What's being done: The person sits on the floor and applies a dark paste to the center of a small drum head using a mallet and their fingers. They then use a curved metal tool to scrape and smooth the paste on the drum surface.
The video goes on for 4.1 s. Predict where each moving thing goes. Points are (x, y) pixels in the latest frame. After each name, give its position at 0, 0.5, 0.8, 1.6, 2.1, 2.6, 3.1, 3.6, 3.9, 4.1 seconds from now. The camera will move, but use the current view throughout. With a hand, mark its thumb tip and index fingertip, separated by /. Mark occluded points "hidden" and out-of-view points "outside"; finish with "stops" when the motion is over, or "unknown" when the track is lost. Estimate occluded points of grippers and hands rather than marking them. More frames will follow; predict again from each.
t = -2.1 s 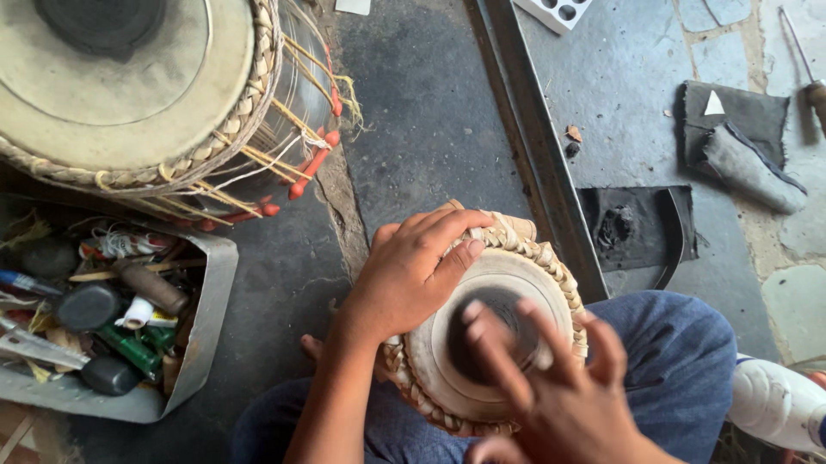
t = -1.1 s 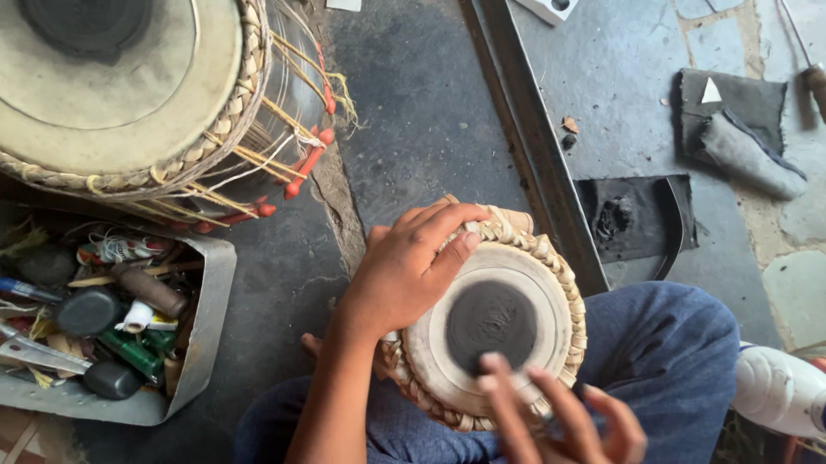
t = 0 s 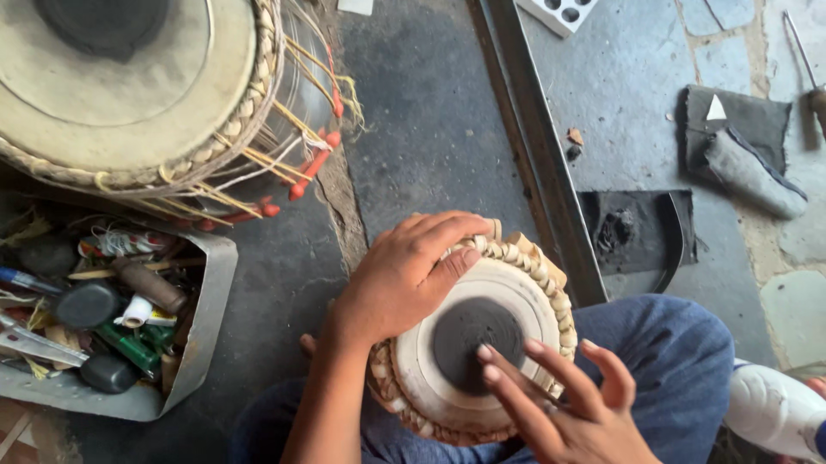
left hand: (477, 253)/(483, 227) (482, 254)/(490, 228) (478, 255)/(488, 229) (478, 252)/(487, 217) (475, 255)/(488, 229) (476, 255)/(487, 230) (476, 254)/(488, 230) (472, 255)/(486, 231) (464, 249)/(478, 224) (448, 253)/(417, 225)
right hand: (506, 392)/(494, 345) (510, 401)/(500, 364) (497, 396)/(498, 367) (491, 398)/(482, 366) (499, 386)/(496, 350) (494, 390)/(492, 363) (477, 418)/(476, 380) (490, 394)/(494, 359) (528, 403)/(543, 338) (552, 332)/(588, 246)

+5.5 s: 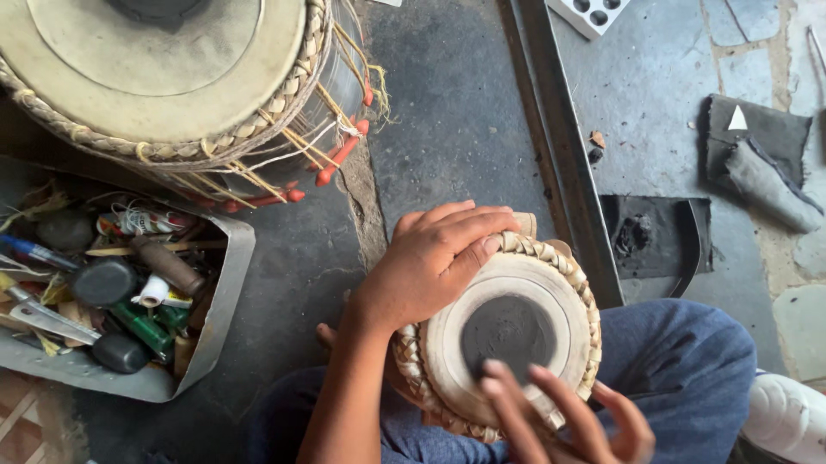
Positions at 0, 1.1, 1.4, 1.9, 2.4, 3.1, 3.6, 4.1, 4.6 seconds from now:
left hand: (493, 246)/(511, 222) (488, 244)/(507, 224) (485, 244)/(503, 225) (476, 239)/(505, 219) (477, 242)/(505, 221) (454, 235)/(463, 226) (505, 242)/(518, 232) (501, 240)/(517, 234) (499, 238)/(515, 228)
right hand: (494, 421)/(510, 355) (514, 399)/(516, 346) (507, 399)/(517, 346) (493, 416)/(507, 359) (479, 420)/(499, 358) (552, 358)/(582, 280) (528, 378)/(516, 344) (531, 392)/(526, 357) (517, 397)/(524, 357)

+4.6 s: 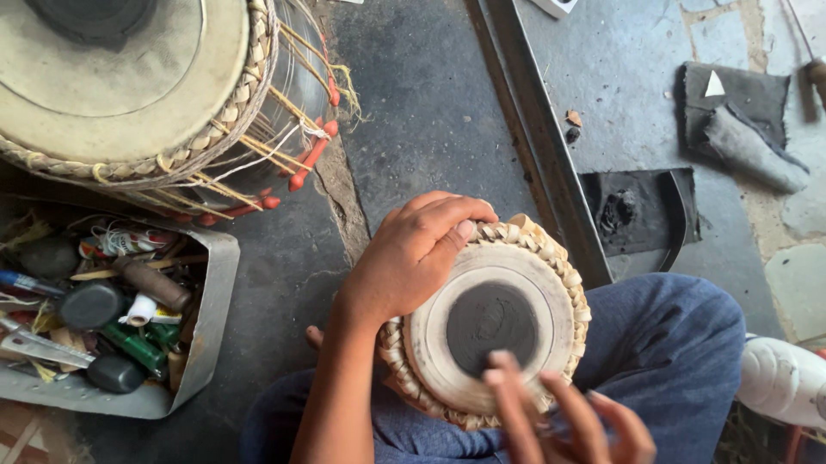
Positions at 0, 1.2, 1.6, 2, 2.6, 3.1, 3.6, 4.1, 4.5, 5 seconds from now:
left hand: (471, 225)/(488, 214) (455, 294)/(474, 215) (464, 287)/(471, 222) (468, 251)/(471, 220) (457, 201)/(455, 199) (463, 222)/(493, 209) (460, 224)/(492, 209) (473, 226)/(487, 211) (470, 226)/(484, 214) (465, 226)/(482, 214)
right hand: (506, 382)/(509, 341) (519, 401)/(544, 328) (513, 413)/(539, 339) (544, 398)/(568, 327) (528, 408)/(538, 328) (500, 460)/(495, 338) (498, 379)/(485, 338) (505, 376)/(497, 329) (480, 418)/(492, 327) (486, 384)/(482, 347)

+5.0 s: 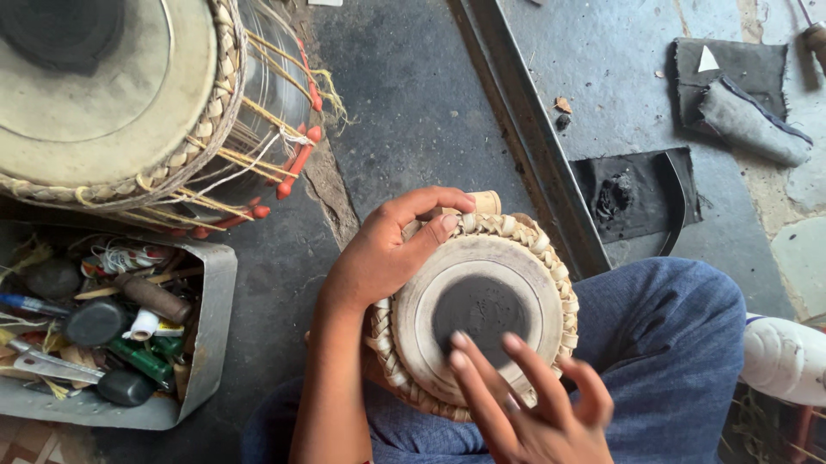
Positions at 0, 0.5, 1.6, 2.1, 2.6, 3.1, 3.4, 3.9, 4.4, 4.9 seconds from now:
left hand: (452, 222)/(468, 208) (448, 224)/(465, 210) (459, 221)/(479, 202) (456, 218)/(477, 203) (455, 220)/(481, 203) (453, 218)/(478, 203) (452, 216)/(476, 201) (410, 229)/(400, 232) (463, 221)/(476, 198) (461, 220)/(475, 195)
right hand: (483, 378)/(476, 341) (482, 384)/(487, 347) (488, 426)/(517, 303) (494, 410)/(492, 314) (485, 399)/(505, 318) (483, 413)/(489, 336) (489, 382)/(504, 317) (567, 298)/(599, 212) (479, 444)/(487, 317) (456, 445)/(480, 319)

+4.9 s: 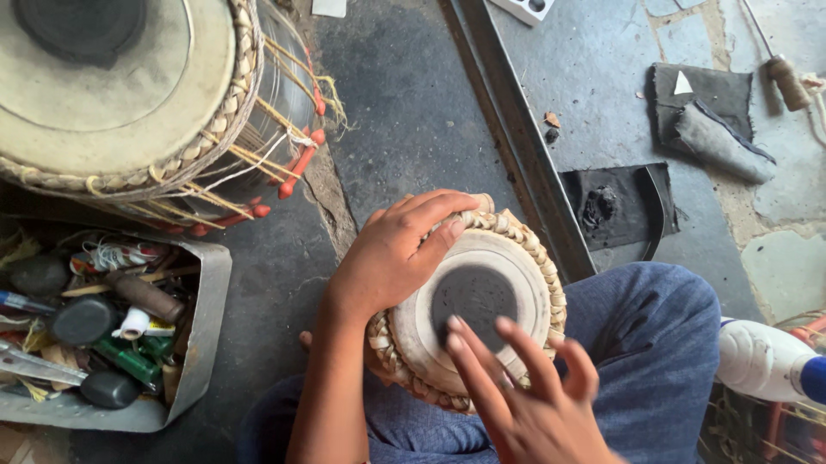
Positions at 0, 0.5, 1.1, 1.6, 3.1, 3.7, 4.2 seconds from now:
small tabla drum: (467, 307) (468, 307) (467, 305) (466, 308) (437, 318) (448, 292) (448, 292)
curved metal scraper strip: (656, 214) (656, 214) (656, 214) (656, 214) (640, 245) (657, 271) (687, 317)
left hand: (460, 223)/(472, 200) (460, 224)/(473, 200) (459, 221)/(472, 198) (459, 222)/(473, 198) (402, 274)/(403, 217) (586, 372)/(592, 380) (555, 366)/(558, 353)
right hand: (453, 440)/(476, 319) (454, 419)/(471, 313) (448, 429)/(483, 311) (459, 418)/(497, 309) (655, 191)/(661, 186) (780, 369)/(678, 314) outside

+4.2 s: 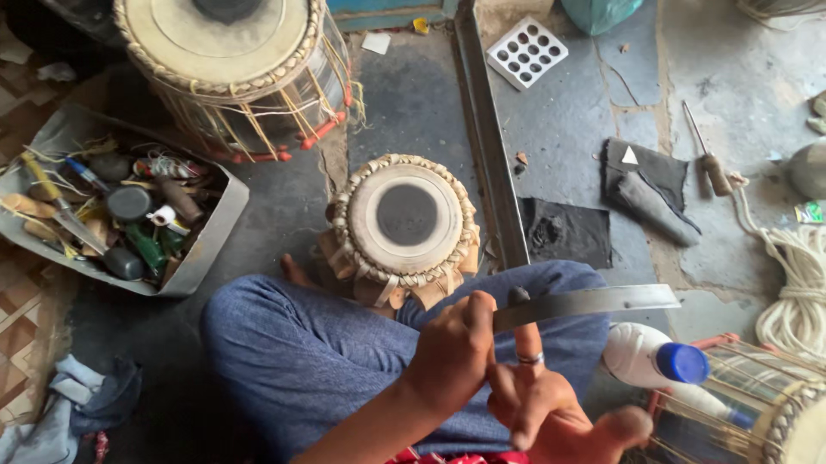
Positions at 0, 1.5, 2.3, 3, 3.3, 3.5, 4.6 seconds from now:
curved metal scraper strip: (583, 303) (495, 256) (529, 334) (490, 292) (505, 289) (509, 287) (465, 315)
left hand: (478, 325)/(481, 311) (420, 305)/(421, 290) (432, 337)/(435, 330) (431, 354)/(427, 325) (451, 357)/(447, 339) (461, 357)/(453, 351) (419, 375)/(414, 365)
right hand: (665, 427)/(528, 451) (513, 431)/(453, 404) (536, 306)/(517, 286) (477, 347)/(465, 311) (457, 351)/(443, 338) (483, 330)/(475, 320) (565, 219)/(571, 222)

